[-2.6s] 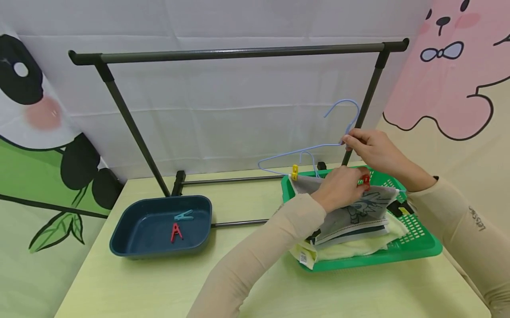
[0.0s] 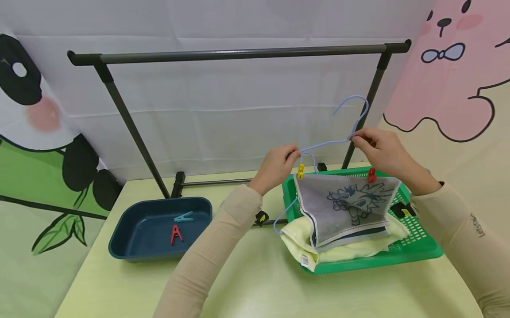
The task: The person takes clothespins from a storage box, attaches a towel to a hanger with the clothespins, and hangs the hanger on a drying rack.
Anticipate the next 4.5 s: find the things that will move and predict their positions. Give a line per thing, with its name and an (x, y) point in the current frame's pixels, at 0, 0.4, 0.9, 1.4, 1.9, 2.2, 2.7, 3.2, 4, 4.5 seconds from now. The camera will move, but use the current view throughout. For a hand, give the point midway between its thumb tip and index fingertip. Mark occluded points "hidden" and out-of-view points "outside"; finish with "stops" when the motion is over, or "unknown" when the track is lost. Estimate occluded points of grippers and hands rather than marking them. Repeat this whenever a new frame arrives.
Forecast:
light blue wire hanger: (347, 144) (350, 142) (351, 138) (350, 127) (347, 111) (330, 101) (305, 92) (292, 88) (284, 90) (277, 94)
gray cartoon-print towel: (346, 206) (346, 205) (347, 202) (345, 196) (337, 185) (325, 179) (303, 176) (288, 176) (280, 176) (276, 178)
yellow clothespin: (300, 171) (301, 168) (301, 165) (298, 157) (290, 143) (275, 136) (253, 129) (239, 124) (233, 124) (229, 126)
red clothespin: (371, 175) (373, 172) (376, 169) (375, 162) (371, 149) (355, 143) (332, 137) (316, 135) (306, 135) (299, 139)
left hand: (293, 156) (293, 152) (293, 147) (288, 137) (282, 121) (267, 113) (245, 103) (234, 97) (228, 97) (223, 100)
right hand: (344, 141) (353, 141) (365, 138) (373, 133) (382, 124) (376, 121) (360, 121) (344, 121) (333, 124) (327, 126)

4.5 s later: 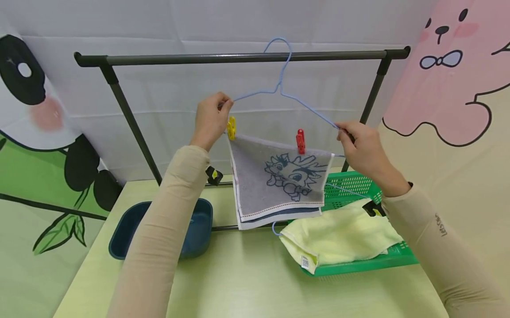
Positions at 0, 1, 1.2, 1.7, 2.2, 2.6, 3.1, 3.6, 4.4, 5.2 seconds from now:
light blue wire hanger: (279, 97) (261, 107) (257, 107) (246, 108) (238, 108) (234, 109) (228, 109) (222, 109) (213, 108) (197, 108)
gray cartoon-print towel: (277, 180) (271, 184) (270, 184) (259, 183) (251, 183) (247, 187) (238, 186) (234, 186) (227, 185) (215, 186)
yellow clothespin: (231, 128) (224, 137) (221, 138) (212, 139) (203, 141) (202, 140) (196, 145) (193, 145) hidden hidden
red clothespin: (300, 141) (285, 149) (282, 150) (272, 151) (263, 154) (259, 154) (251, 156) (246, 157) (237, 156) (221, 156)
left hand: (226, 103) (216, 115) (214, 116) (205, 117) (196, 117) (193, 117) (189, 113) (188, 115) (187, 108) (182, 106)
right hand: (328, 129) (313, 137) (309, 137) (298, 140) (289, 141) (285, 143) (277, 146) (271, 146) (263, 146) (246, 147)

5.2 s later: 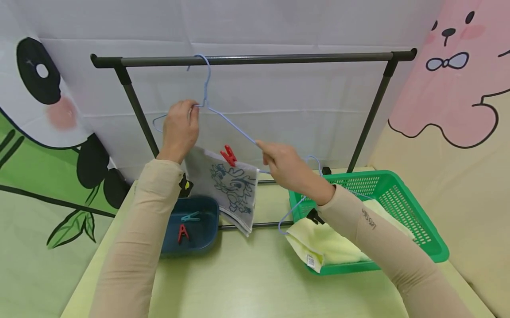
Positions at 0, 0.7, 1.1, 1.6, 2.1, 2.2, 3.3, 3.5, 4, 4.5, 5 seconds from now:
light blue wire hanger: (206, 109) (197, 110) (193, 110) (191, 111) (185, 111) (184, 111) (180, 110) (179, 110) (174, 109) stops
gray cartoon-print towel: (222, 185) (215, 184) (210, 184) (206, 182) (202, 179) (202, 180) (201, 178) stops
red clothespin: (229, 155) (219, 156) (215, 156) (209, 156) (203, 155) (203, 154) (199, 152) stops
left hand: (192, 106) (184, 106) (180, 107) (179, 107) (171, 106) (170, 105) (167, 102) (163, 104) (163, 139) (173, 175) (182, 193)
right hand: (253, 147) (244, 148) (240, 148) (233, 149) (227, 149) (228, 149) (222, 154) (225, 159) (257, 170) (285, 178) (302, 178)

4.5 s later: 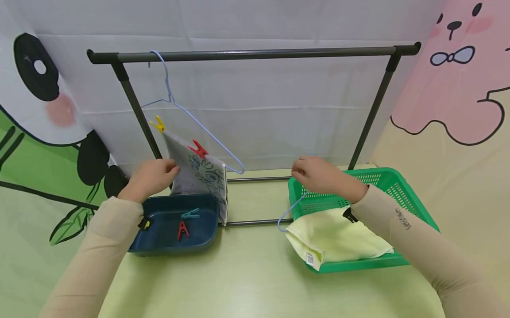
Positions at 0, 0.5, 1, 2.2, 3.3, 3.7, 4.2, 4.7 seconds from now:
light blue wire hanger: (304, 194) (304, 194) (304, 194) (321, 182) (325, 182) (329, 181) (334, 180) (340, 176)
left hand: (173, 173) (182, 191) (192, 209) (193, 214) (194, 215) (194, 215) (192, 212) (190, 210)
right hand: (285, 176) (303, 176) (315, 179) (317, 184) (319, 182) (323, 178) (327, 176) (332, 170)

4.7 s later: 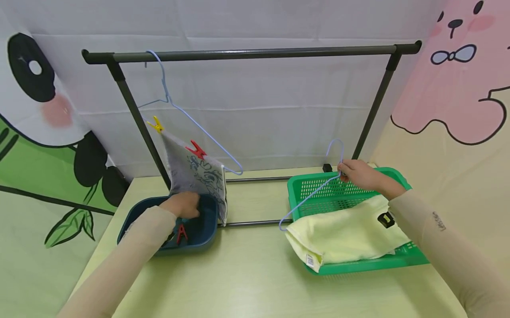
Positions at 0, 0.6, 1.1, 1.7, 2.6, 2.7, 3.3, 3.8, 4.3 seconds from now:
light blue wire hanger: (339, 177) (349, 168) (355, 158) (365, 147) (374, 141) (373, 141) (367, 144) stops
pale yellow towel: (344, 231) (344, 231) (344, 231) (342, 206) (346, 197) (346, 197) (345, 197) (350, 198) (352, 200)
teal clothespin: (190, 213) (194, 204) (198, 203) (217, 211) (261, 209) (265, 207) (284, 187) (288, 181) (290, 177)
left hand: (189, 211) (192, 206) (197, 204) (216, 213) (258, 210) (260, 207) (276, 186) (281, 180) (281, 176)
right hand: (332, 171) (341, 161) (347, 152) (358, 141) (366, 132) (364, 132) (360, 137) stops

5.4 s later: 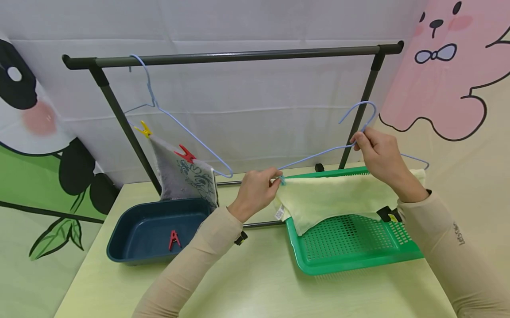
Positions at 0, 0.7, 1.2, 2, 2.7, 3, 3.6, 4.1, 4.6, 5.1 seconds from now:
left hand: (274, 177) (275, 177) (275, 173) (273, 177) (261, 192) (249, 203) (219, 215) (195, 224) (184, 231) (176, 237)

